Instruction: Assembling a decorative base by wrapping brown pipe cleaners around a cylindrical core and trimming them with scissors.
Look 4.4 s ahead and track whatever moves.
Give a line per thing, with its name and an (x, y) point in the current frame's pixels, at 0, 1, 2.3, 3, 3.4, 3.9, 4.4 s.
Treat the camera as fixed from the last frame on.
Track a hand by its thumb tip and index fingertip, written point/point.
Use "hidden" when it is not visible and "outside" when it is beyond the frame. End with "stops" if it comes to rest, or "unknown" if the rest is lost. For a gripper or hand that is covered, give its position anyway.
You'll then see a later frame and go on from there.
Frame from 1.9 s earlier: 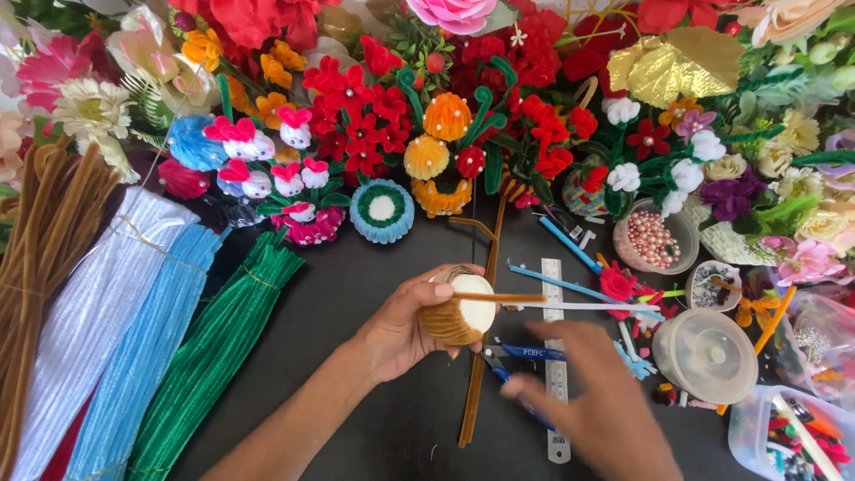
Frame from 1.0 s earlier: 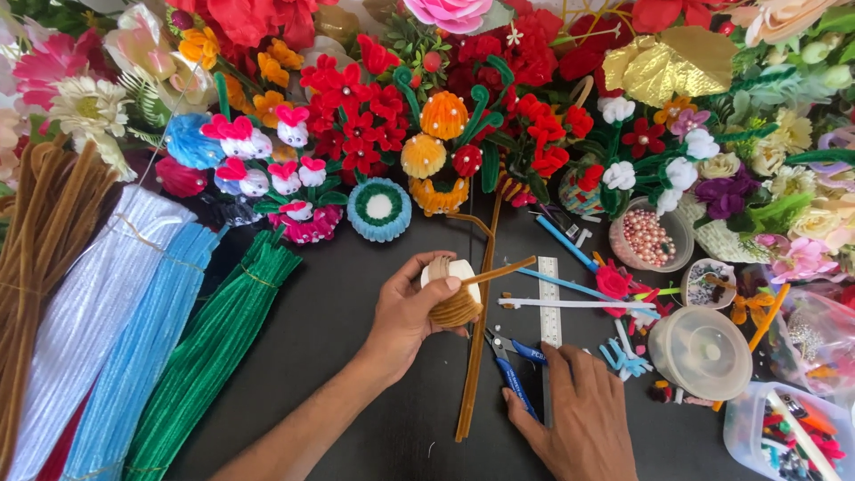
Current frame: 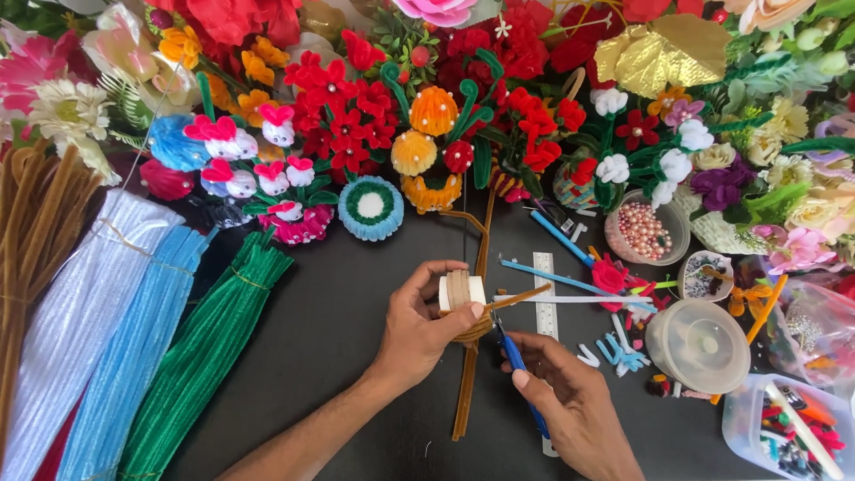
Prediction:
blue-handled cutters: (516, 358) (519, 355) (538, 348) (550, 407) stops
short brown pipe cleaner piece: (521, 297) (526, 301) (495, 343) (495, 343) (495, 331) (494, 317) (493, 303)
left hand: (478, 308)/(467, 273) (484, 314)/(473, 276) (482, 314)/(473, 275) (486, 316)/(473, 277) (494, 324)/(487, 270) (472, 305)/(475, 273) (482, 314)/(482, 270)
right hand: (516, 366)/(502, 339) (527, 360)/(510, 370) (529, 368)/(556, 327) (502, 326)/(496, 312) (511, 325)/(502, 327) (501, 336)/(502, 329) (508, 321)/(504, 305)

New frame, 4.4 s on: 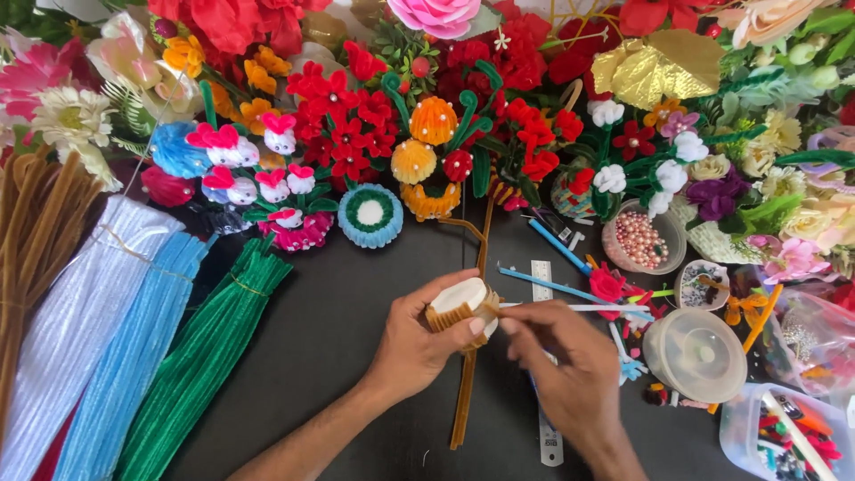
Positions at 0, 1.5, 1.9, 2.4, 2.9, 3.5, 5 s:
left hand: (480, 322)/(480, 278) (476, 334)/(455, 288) (481, 330)/(458, 268) (480, 325)/(459, 253) (446, 280)/(466, 258) (432, 274)/(475, 291) (452, 279)/(469, 266)
right hand: (506, 329)/(502, 313) (493, 315)/(481, 272) (480, 327)/(477, 265) (485, 325)/(485, 272) (475, 346)/(493, 277) (480, 338)/(484, 280) (499, 311)/(499, 309)

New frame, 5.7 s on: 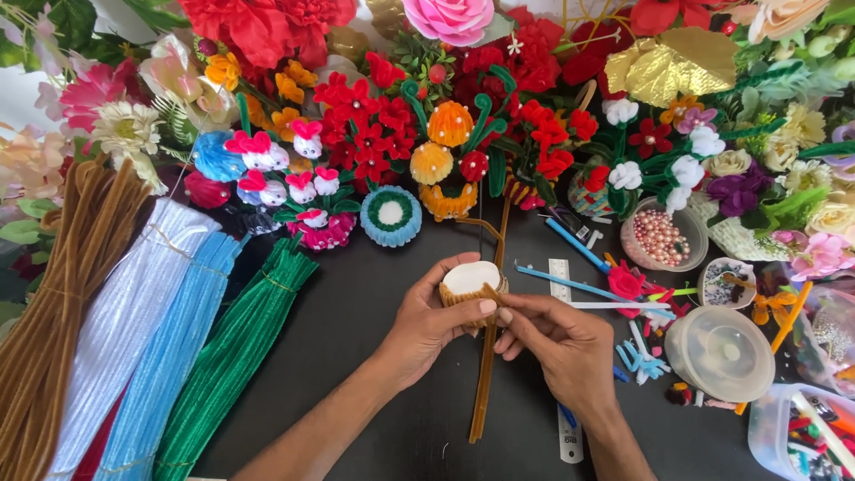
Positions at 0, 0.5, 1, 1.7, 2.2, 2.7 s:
white cylindrical core wrapped in brown pipe cleaners: (473, 291) (474, 293) (472, 294) (468, 296) (476, 311) (474, 314)
short brown pipe cleaner piece: (493, 297) (488, 301) (485, 300) (479, 301) (494, 336) (491, 340)
left hand: (488, 305)/(481, 261) (491, 306)/(483, 261) (494, 306)/(487, 263) (482, 298)/(484, 264) (501, 325)/(502, 285) (500, 332)/(503, 292)
right hand: (505, 320)/(499, 296) (502, 323)/(497, 313) (498, 324)/(495, 314) (488, 335)/(488, 333) (509, 322)/(503, 307) (504, 326)/(499, 308)

